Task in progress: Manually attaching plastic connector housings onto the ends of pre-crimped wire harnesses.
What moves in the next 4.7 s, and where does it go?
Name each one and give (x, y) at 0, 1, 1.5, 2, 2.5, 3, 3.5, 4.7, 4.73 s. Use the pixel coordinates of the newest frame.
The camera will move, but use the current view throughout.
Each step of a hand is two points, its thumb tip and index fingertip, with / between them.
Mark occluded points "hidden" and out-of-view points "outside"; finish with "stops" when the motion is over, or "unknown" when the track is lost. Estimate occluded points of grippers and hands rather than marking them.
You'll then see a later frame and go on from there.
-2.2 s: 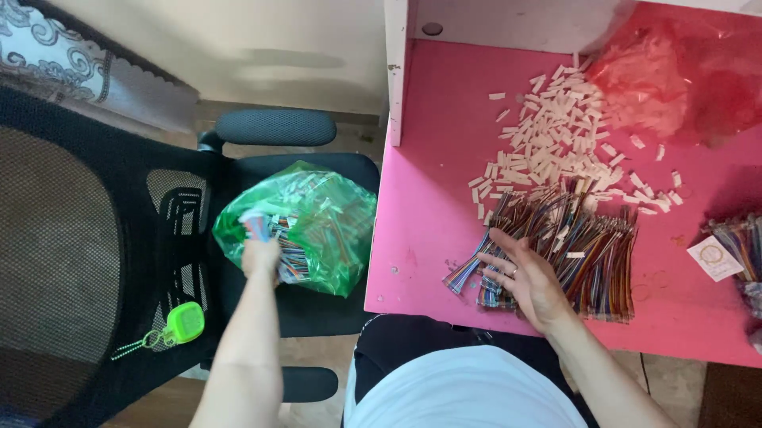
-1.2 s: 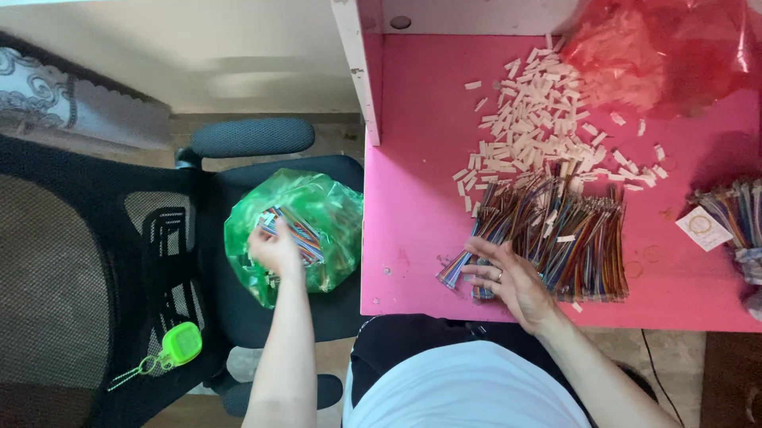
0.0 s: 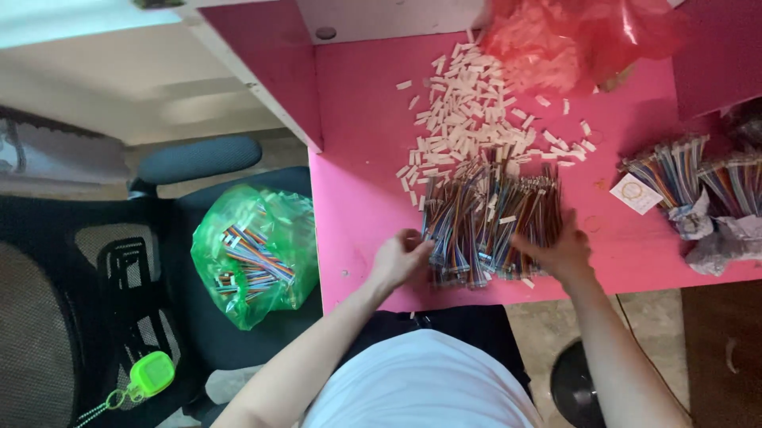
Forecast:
pile of multicolored crimped wires: (492, 226) (514, 222) stops
handful of white connector housings: hidden hidden hidden hidden hidden (508, 161) hidden (402, 224) (401, 222)
left hand: (430, 243)/(416, 234) (390, 237)/(382, 239) (387, 232)/(385, 244) (389, 232)/(387, 247) (390, 234)/(386, 251) (394, 225)/(394, 239) (422, 150)/(444, 151) (401, 187)/(415, 196) (401, 187)/(415, 197)
right hand: (519, 236)/(584, 212) (531, 285)/(537, 279) (537, 128)/(550, 113) (425, 97)/(436, 78) (461, 78)/(466, 78) (519, 137)/(511, 136) (452, 162)/(429, 160) (498, 224)/(556, 198) (499, 223)/(555, 199)

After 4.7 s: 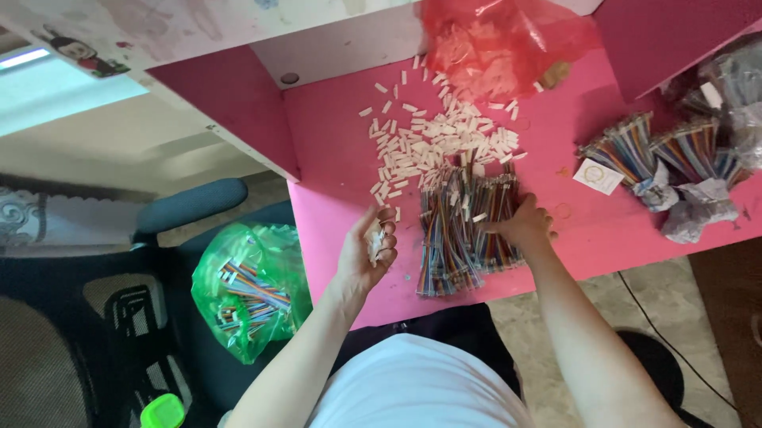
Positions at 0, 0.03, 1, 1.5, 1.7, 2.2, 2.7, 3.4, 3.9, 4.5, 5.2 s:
handful of white connector housings: (377, 241) (377, 240) (388, 240) (461, 216) (508, 211) (491, 196) (468, 221) (441, 250) (427, 263) (427, 268) (433, 295)
rainbow wire harness: hidden hidden hidden hidden hidden (449, 202) (415, 198) (390, 207) (362, 220) (362, 225) (363, 267)
left hand: (372, 207)/(386, 214) (371, 208)/(386, 214) (388, 209)/(404, 215) (446, 190)/(460, 186) (460, 221)/(454, 211) (431, 222)/(434, 212) (410, 255)/(412, 246) (398, 259)/(410, 252) (371, 229)/(386, 228) (379, 252)/(393, 256) (345, 221)/(362, 218)
right hand: (481, 231)/(534, 198) (482, 230)/(534, 200) (447, 229)/(473, 210) (473, 186)/(452, 180) (519, 184)/(508, 182) (493, 174)/(479, 181) (457, 191)/(443, 197) (409, 260)/(419, 272) (392, 277)/(400, 288) (393, 279)/(398, 291) (402, 303)/(405, 310)

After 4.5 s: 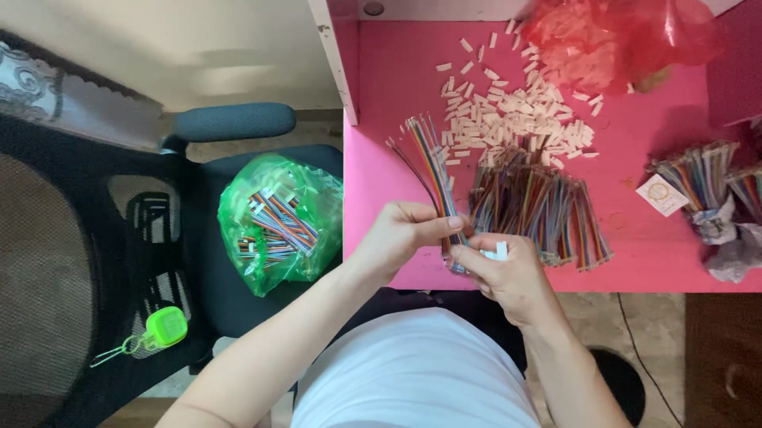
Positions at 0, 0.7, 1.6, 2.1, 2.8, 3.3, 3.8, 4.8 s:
handful of white connector housings: (497, 251) (490, 278) (523, 241) (525, 247) (515, 246) (508, 247) (506, 247) (502, 254)
rainbow wire harness: (438, 190) (429, 234) (435, 269) (439, 268) (432, 252) (426, 257) (426, 276) (418, 275)
left hand: (456, 223)/(464, 230) (431, 182)/(446, 182) (478, 237)/(483, 244) (482, 235)/(487, 240) (472, 219)/(483, 224) (466, 224)/(474, 232) (472, 258)/(479, 264) (467, 264)/(470, 275)
right hand: (456, 253)/(457, 267) (455, 279)/(454, 287) (490, 213)/(493, 240) (509, 212)/(496, 231) (509, 206)/(495, 242) (507, 209)/(482, 223) (491, 231)/(480, 223) (484, 249)/(464, 245)

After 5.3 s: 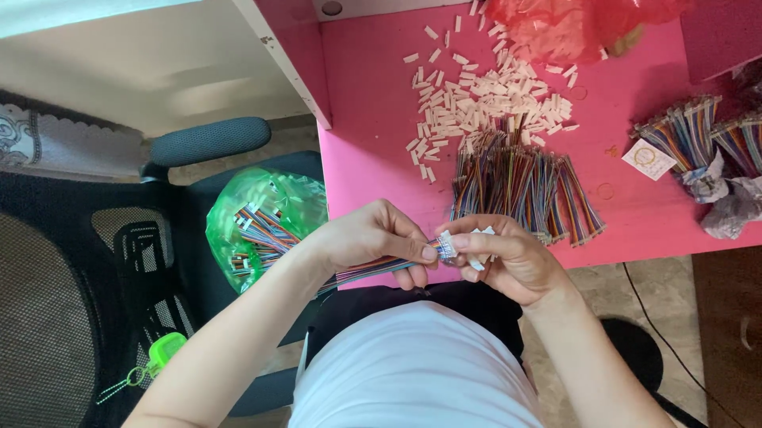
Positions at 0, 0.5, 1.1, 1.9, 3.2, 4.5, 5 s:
rainbow wire harness: (383, 266) (377, 263) (377, 258) (383, 242) (378, 234) (382, 217) (382, 221)
left hand: (431, 255)/(431, 265) (431, 252)/(428, 262) (430, 253)/(421, 263) (433, 245)/(424, 259) (424, 252)/(425, 235) (434, 238)/(438, 226) (433, 242)/(435, 229)
right hand: (462, 241)/(449, 234) (456, 247)/(446, 239) (442, 245)/(440, 239) (446, 237)/(444, 232) (454, 231)/(448, 229) (464, 222)/(455, 220) (459, 225)/(453, 221)

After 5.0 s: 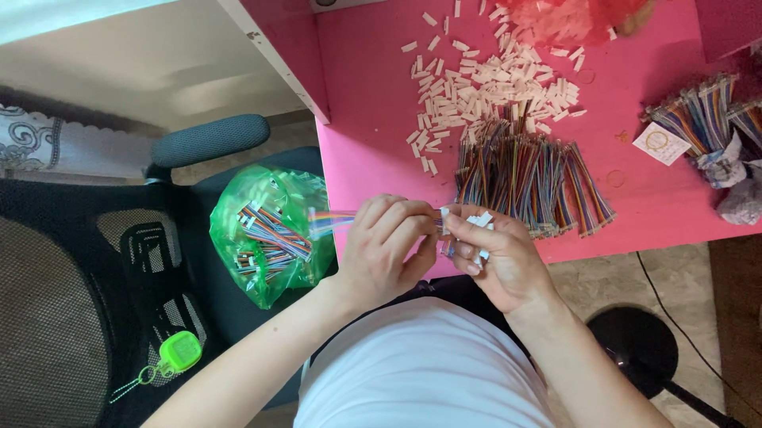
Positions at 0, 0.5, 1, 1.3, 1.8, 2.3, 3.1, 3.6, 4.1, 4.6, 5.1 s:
handful of white connector housings: (481, 232) (549, 251) (588, 260) (529, 250) (508, 249) (510, 250) (498, 279) (494, 267) (497, 255) (506, 244) (499, 234)
rainbow wire harness: hidden hidden hidden hidden (458, 177) (452, 170) (452, 175) (449, 165) (427, 184) (431, 255) (423, 256)
left hand: (430, 239)/(431, 226) (417, 225)/(412, 208) (501, 230)/(512, 223) (509, 222)/(514, 211) (470, 223)/(485, 218) (470, 227)/(471, 233) (460, 223)/(476, 216) (466, 239)/(486, 221) (434, 184)/(452, 191) (455, 205)/(463, 219) (458, 220)/(466, 229)
right hand: (458, 221)/(452, 216) (549, 219)/(545, 224) (606, 218)/(579, 226) (526, 218)/(513, 228) (478, 236)/(474, 242) (478, 238)/(476, 245) (482, 238)/(484, 247) (481, 228)/(483, 240) (466, 245)/(471, 261) (491, 206)/(464, 222) (471, 193)/(460, 202)

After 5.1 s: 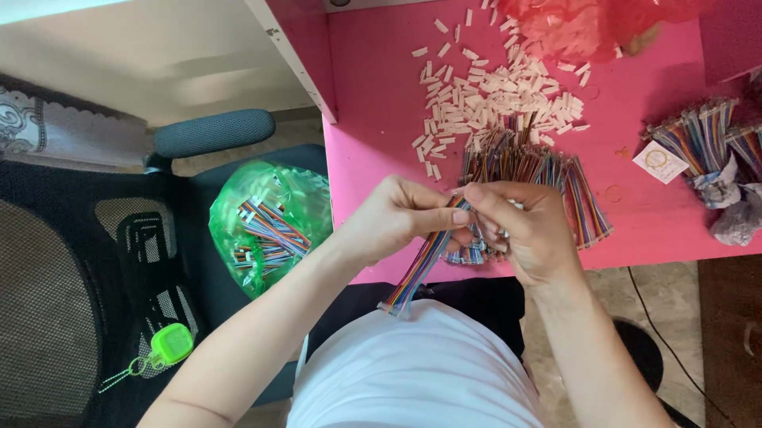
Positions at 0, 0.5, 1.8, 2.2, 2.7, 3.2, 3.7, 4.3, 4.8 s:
handful of white connector housings: (501, 235) (503, 239) (498, 239) (489, 236) (482, 268) (483, 267) (487, 270) (495, 277) (495, 280)
rainbow wire harness: (426, 254) (425, 262) (414, 249) (406, 249) (405, 266) (405, 268) (402, 270) (393, 270) (388, 272)
left hand: (463, 219)/(470, 229) (460, 226)/(471, 232) (458, 213)/(468, 227) (440, 213)/(448, 226) (447, 243)/(457, 251) (447, 247)/(454, 258) (452, 254)/(454, 264) (442, 262)/(439, 274) (442, 262)/(439, 274)
right hand: (476, 193)/(464, 203) (475, 195)/(459, 207) (478, 195)/(472, 207) (487, 214)/(460, 203) (469, 241)/(455, 236) (468, 249)/(452, 228) (476, 242)/(457, 233) (477, 253)/(466, 247) (473, 255)/(461, 248)

